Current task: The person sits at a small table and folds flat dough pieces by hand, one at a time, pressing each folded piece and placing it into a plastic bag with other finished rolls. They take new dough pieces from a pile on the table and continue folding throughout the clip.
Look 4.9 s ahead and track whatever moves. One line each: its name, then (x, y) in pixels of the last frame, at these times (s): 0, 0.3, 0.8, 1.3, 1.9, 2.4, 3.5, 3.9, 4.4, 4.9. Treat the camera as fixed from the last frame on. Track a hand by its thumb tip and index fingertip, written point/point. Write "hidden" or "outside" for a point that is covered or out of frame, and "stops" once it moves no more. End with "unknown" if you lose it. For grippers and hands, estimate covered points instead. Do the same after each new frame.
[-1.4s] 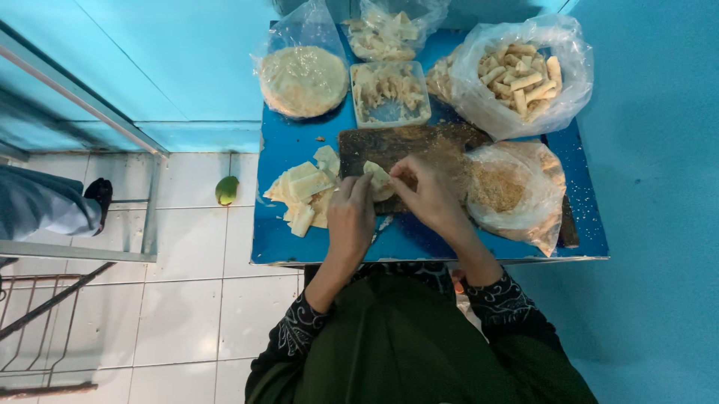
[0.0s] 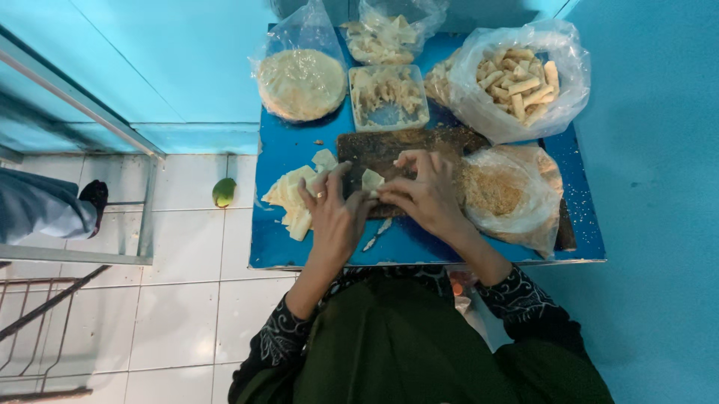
flat pale dough piece: (372, 183) (375, 192) (374, 190) (372, 188) (369, 182) (469, 118) hidden hidden hidden hidden
flat pale dough piece: hidden hidden hidden hidden hidden hidden (373, 185) (388, 177) (356, 185) (366, 192)
left hand: (367, 200)/(361, 196) (368, 205)/(363, 201) (367, 204)/(365, 198) (366, 188)/(358, 183) (351, 182)/(349, 174) (285, 200)/(275, 188) (370, 202)/(369, 175) (363, 212)/(356, 169) (351, 196)/(345, 176) (347, 203)/(354, 192)
right hand: (383, 198)/(385, 190) (383, 203)/(390, 197) (385, 201)/(390, 194) (381, 196)/(381, 186) (377, 184)/(381, 179) (488, 123)/(489, 116) (384, 176)/(386, 173) (404, 169)/(409, 165) (365, 190)/(362, 182) (377, 187)/(379, 175)

